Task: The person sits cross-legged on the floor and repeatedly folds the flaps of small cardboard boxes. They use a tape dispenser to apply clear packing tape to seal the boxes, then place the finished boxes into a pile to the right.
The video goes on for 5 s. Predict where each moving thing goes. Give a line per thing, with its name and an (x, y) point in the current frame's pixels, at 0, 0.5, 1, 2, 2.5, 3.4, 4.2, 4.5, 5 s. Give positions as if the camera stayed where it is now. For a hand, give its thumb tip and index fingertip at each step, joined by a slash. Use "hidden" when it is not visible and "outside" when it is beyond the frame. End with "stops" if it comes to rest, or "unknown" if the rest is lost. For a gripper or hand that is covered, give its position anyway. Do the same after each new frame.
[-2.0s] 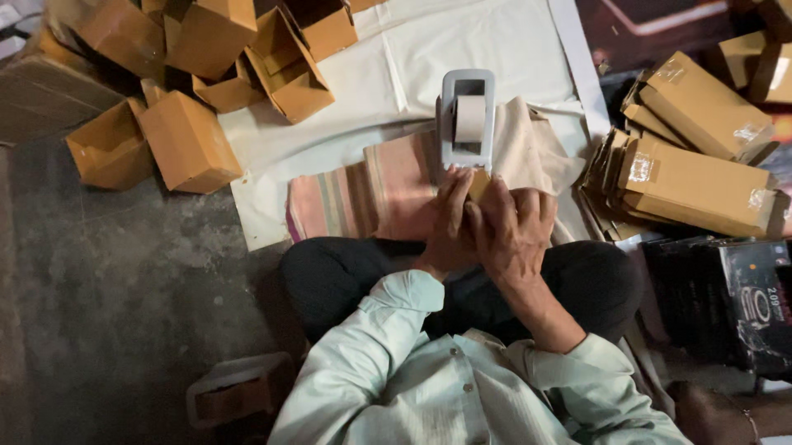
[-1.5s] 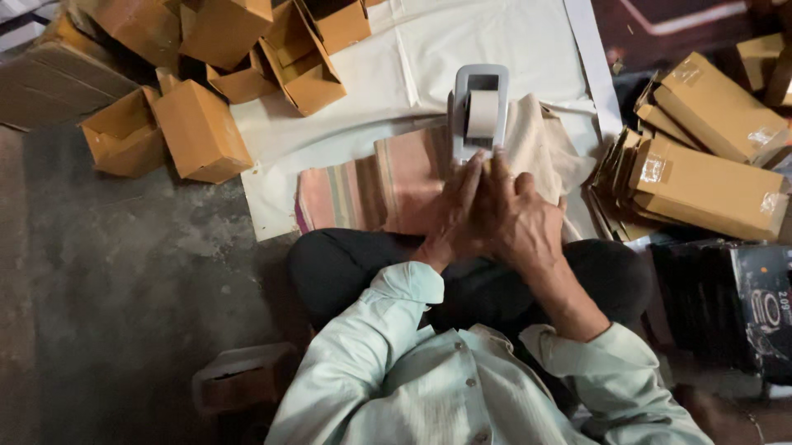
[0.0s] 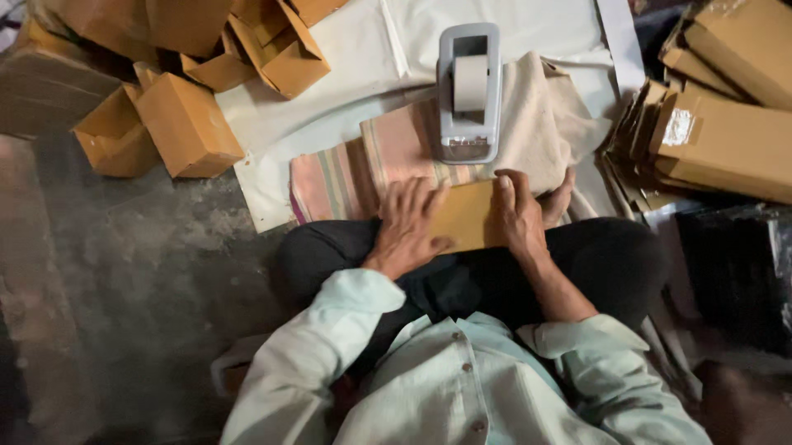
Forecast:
small brown cardboard box: (458, 218) (452, 220) (452, 216) (447, 208) (459, 200) (457, 198) stops
left hand: (458, 243)/(442, 181) (504, 253)/(488, 190) (436, 185)/(414, 187) (416, 198)/(392, 184) (456, 238)/(421, 167) (448, 237)/(423, 169) (454, 235)/(425, 169) (457, 233)/(426, 170) (454, 232)/(423, 177)
right hand: (506, 181)/(507, 166) (507, 190)/(506, 177) (498, 184)/(493, 175) (476, 189)/(499, 161) (463, 199)/(510, 159) (457, 221)/(508, 158) (464, 238)/(496, 155) (459, 237)/(490, 159) (483, 186)/(501, 159)

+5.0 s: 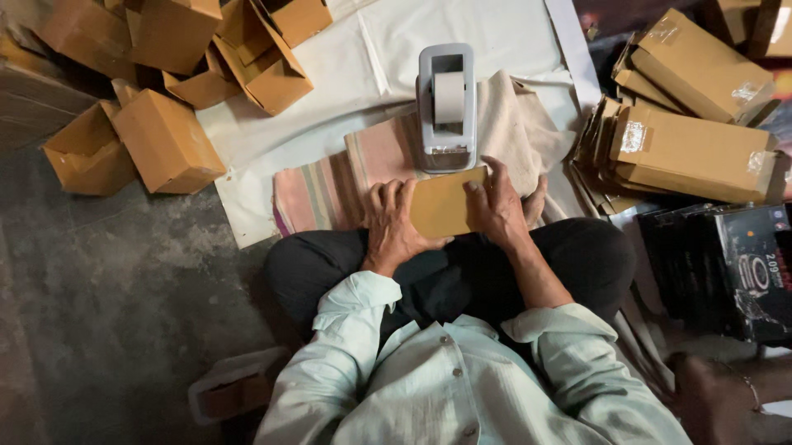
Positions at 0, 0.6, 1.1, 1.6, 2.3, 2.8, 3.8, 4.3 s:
small brown cardboard box: (443, 204) (640, 77) hidden hidden hidden hidden hidden hidden
small brown cardboard box: (695, 155) (695, 155) (704, 151) (701, 142) (444, 269) (449, 267) (453, 263) (459, 256)
left hand: (447, 234)/(416, 181) (420, 199)/(408, 180) (424, 208)/(418, 201) (425, 210)/(420, 204) (418, 201)/(407, 182) (431, 197)/(434, 197) (453, 201)/(444, 198) (464, 193)/(459, 175)
right hand: (473, 189)/(489, 164) (680, 111)/(694, 103) (625, 179)/(679, 93) (651, 166)/(684, 83) (457, 210)/(454, 208) (476, 193)/(473, 199) (471, 198)/(476, 188) (464, 138)/(487, 128)

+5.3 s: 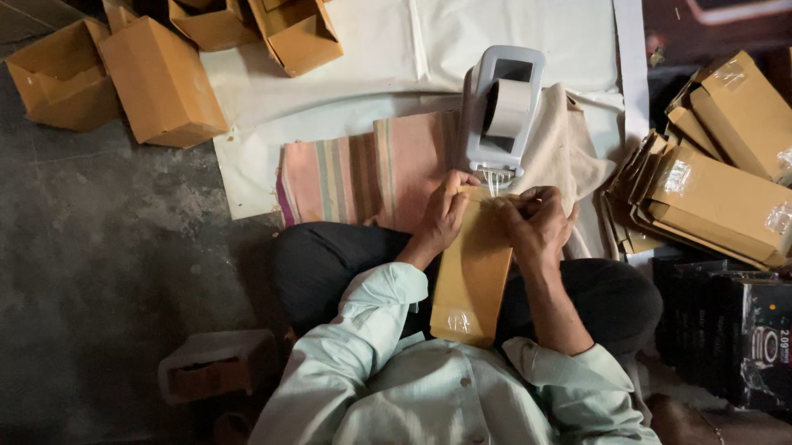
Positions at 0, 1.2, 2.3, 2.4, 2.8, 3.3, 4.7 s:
small brown cardboard box: (473, 265) (474, 278) (460, 293) (460, 292) (443, 237) (464, 236) (473, 257)
left hand: (463, 190)/(473, 184) (490, 192)/(491, 191) (474, 249)/(461, 235) (480, 262)/(454, 243) (410, 187)/(395, 190) (403, 221)/(389, 183) (497, 295)/(498, 221)
right hand: (499, 203)/(529, 201) (484, 222)/(482, 223) (460, 256)/(474, 238) (460, 259)/(477, 237) (466, 266)/(494, 234) (526, 223)/(534, 206) (524, 237)/(524, 214)

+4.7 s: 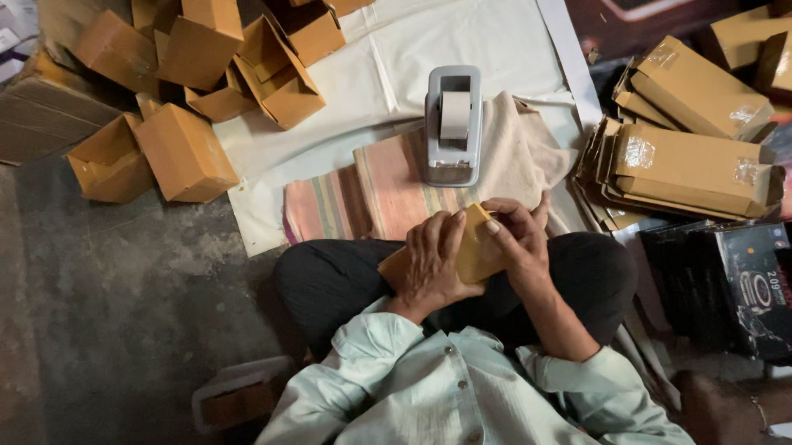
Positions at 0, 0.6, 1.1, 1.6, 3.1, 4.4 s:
small brown cardboard box: (452, 251) (448, 253) (442, 249) (458, 243) (459, 229) (465, 217)
left hand: (484, 285)/(462, 212) (492, 275)/(451, 223) (477, 273)/(442, 208) (458, 252)/(418, 216) (415, 215)/(404, 198) (483, 256)/(445, 186)
right hand: (490, 224)/(488, 206) (471, 235)/(479, 207) (453, 235)/(470, 187) (484, 216)/(497, 185) (502, 204)/(510, 193) (503, 202)/(500, 187)

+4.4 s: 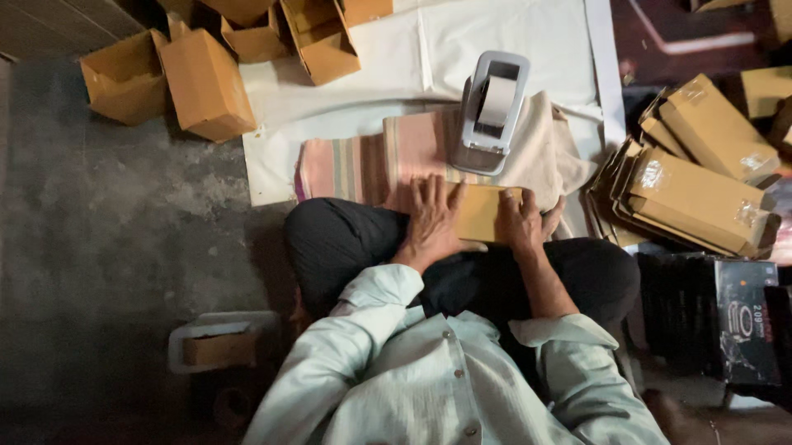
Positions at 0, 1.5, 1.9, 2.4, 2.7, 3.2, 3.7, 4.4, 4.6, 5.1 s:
small brown cardboard box: (470, 213) (468, 216) (462, 213) (459, 210) (458, 211) (466, 213) (465, 207) outside hidden hidden
left hand: (484, 251)/(460, 177) (468, 252)/(481, 192) (465, 249)/(461, 183) (499, 233)/(497, 194) (481, 250)/(496, 187) (455, 253)/(463, 185) (433, 182)/(414, 169) (453, 219)/(444, 203) (450, 221)/(448, 206) (460, 219)/(444, 207)
right hand: (507, 206)/(507, 191) (506, 205)/(511, 190) (498, 199)/(506, 185) (507, 192)/(505, 180) (504, 196)/(505, 185) (516, 196)/(509, 182) (512, 193)/(524, 172) (707, 153)/(739, 152) (590, 194)/(586, 193) (638, 222)/(679, 155)

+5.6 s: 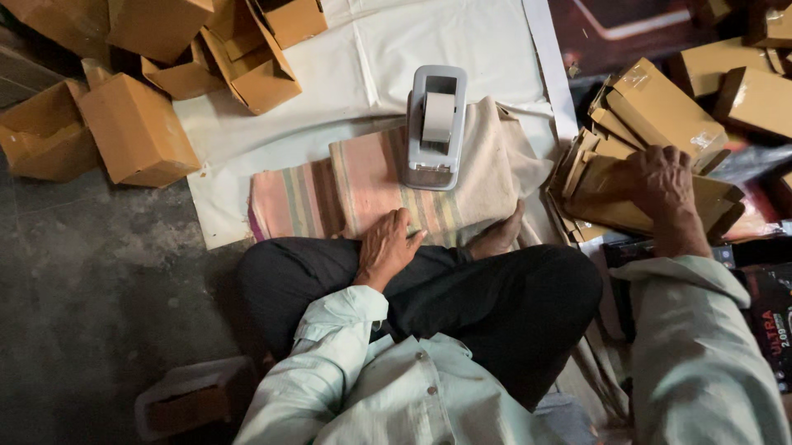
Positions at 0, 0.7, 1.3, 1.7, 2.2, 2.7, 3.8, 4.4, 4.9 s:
small brown cardboard box: (650, 195) (492, 245) (430, 293) (437, 300) (440, 300) (440, 301) (434, 271) stops
gray tape dispenser: (436, 127) (436, 127) (436, 127) (436, 127) (436, 127) (436, 127) (441, 133) (436, 145) (436, 145)
left hand: (424, 234)/(406, 224) (444, 224)/(441, 206) (413, 226)/(394, 205) (425, 228)/(410, 222) (414, 226)/(414, 210) (441, 238)/(424, 228) (455, 214)/(445, 194) (419, 207)/(423, 207) (418, 211)/(425, 209)
right hand: (617, 195)/(633, 149) (449, 268)/(444, 237) (441, 257)/(461, 209) (450, 246)/(464, 229) (466, 226)/(469, 210) (457, 233)/(467, 217) (447, 167)/(460, 170) (450, 221)/(471, 213) (446, 229)/(467, 228)

